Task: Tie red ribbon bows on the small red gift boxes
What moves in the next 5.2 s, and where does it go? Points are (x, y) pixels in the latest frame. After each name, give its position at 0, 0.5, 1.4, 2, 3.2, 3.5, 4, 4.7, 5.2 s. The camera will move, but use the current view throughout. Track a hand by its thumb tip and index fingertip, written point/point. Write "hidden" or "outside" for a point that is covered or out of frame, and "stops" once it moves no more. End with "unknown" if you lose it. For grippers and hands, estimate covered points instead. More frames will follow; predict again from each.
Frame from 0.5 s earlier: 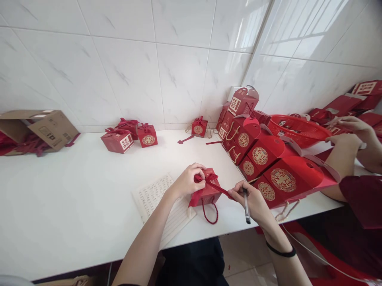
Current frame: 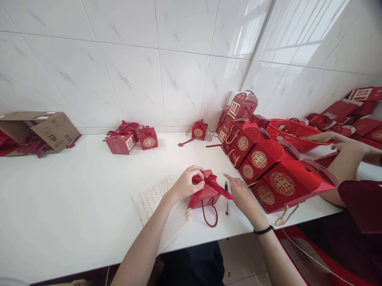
small red gift box with ribbon bow and cord handle: (205, 191) (205, 191) (205, 191) (205, 191) (203, 184) stops
right hand: (233, 186)/(224, 176) (217, 178)/(212, 178) (216, 176)/(213, 177) (210, 171)/(209, 175) (211, 175)/(212, 174) (208, 172)/(208, 173) (207, 173)/(208, 173) (205, 171)/(210, 171) (207, 177)/(208, 173)

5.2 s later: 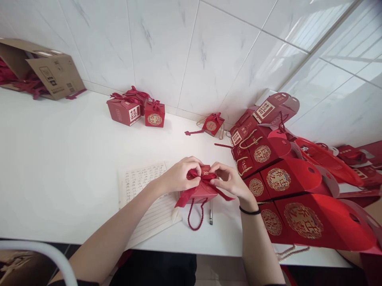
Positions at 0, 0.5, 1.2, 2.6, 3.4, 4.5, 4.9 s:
left hand: (199, 180)/(200, 180) (199, 180)/(200, 181) (200, 181)/(201, 181) (196, 168)/(198, 165) (190, 174)/(197, 172) (188, 172)/(191, 168) (196, 174)/(193, 172)
right hand: (209, 179)/(211, 175) (213, 174)/(213, 172) (213, 165)/(210, 167) (202, 178)/(202, 174) (202, 177)/(201, 175) (202, 177)/(202, 176) (201, 179)/(204, 180)

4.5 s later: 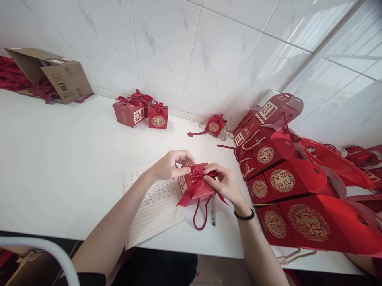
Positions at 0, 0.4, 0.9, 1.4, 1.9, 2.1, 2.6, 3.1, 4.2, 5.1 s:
small red gift box with ribbon bow and cord handle: (196, 184) (197, 185) (197, 185) (198, 185) (198, 184) (199, 183) (199, 182) (199, 182) (197, 176) (197, 167)
left hand: (190, 171)/(193, 168) (198, 174)/(195, 172) (197, 176)/(196, 171) (195, 173)/(197, 171) (192, 172)/(195, 167) (195, 173)/(192, 173) (197, 172)/(183, 176) (195, 168)/(189, 168) (194, 163)/(184, 169) (178, 149)/(179, 152)
right hand: (204, 176)/(204, 175) (203, 179)/(206, 180) (203, 174)/(203, 172) (202, 174)/(204, 172) (207, 171)/(207, 168) (221, 160)/(217, 169) (213, 168)/(222, 179) (214, 165)/(220, 177) (213, 166)/(218, 177) (222, 160)/(226, 170)

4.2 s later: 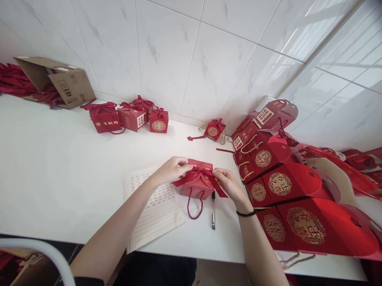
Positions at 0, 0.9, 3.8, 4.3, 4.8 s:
small red gift box with ribbon bow and cord handle: (197, 180) (197, 171) hidden hidden hidden
clear pen with black cap: (213, 211) (213, 211) hidden (200, 226) outside
left hand: (194, 166)/(184, 172) (178, 153)/(180, 155) unknown
right hand: (212, 170)/(217, 181) (221, 164)/(225, 173) unknown

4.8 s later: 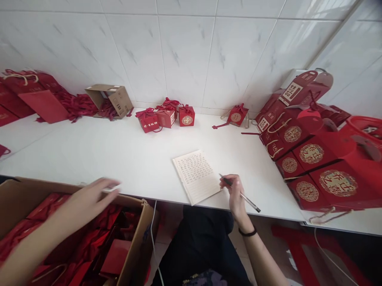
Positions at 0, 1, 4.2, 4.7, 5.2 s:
clear pen with black cap: (240, 193) (209, 180) hidden (228, 211) (216, 186)
small red gift box with bow and gold lettering: (149, 121) (149, 121) (75, 232) hidden hidden
right hand: (236, 178)/(226, 179) (194, 179)/(201, 186) unknown

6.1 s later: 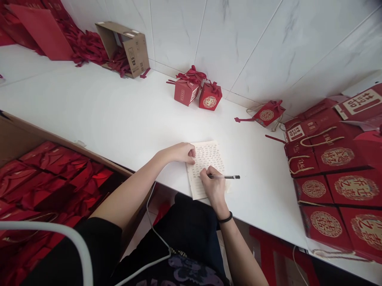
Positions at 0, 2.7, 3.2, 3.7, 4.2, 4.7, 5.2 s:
clear pen with black cap: (221, 176) hidden (242, 214) (236, 197) (229, 180) stops
small red gift box with bow and white square emblem: (186, 91) (18, 241) hidden hidden hidden hidden hidden
left hand: (193, 164)/(193, 159) outside (74, 212)/(65, 196) (132, 160)/(138, 148) (204, 145)/(204, 148) stops

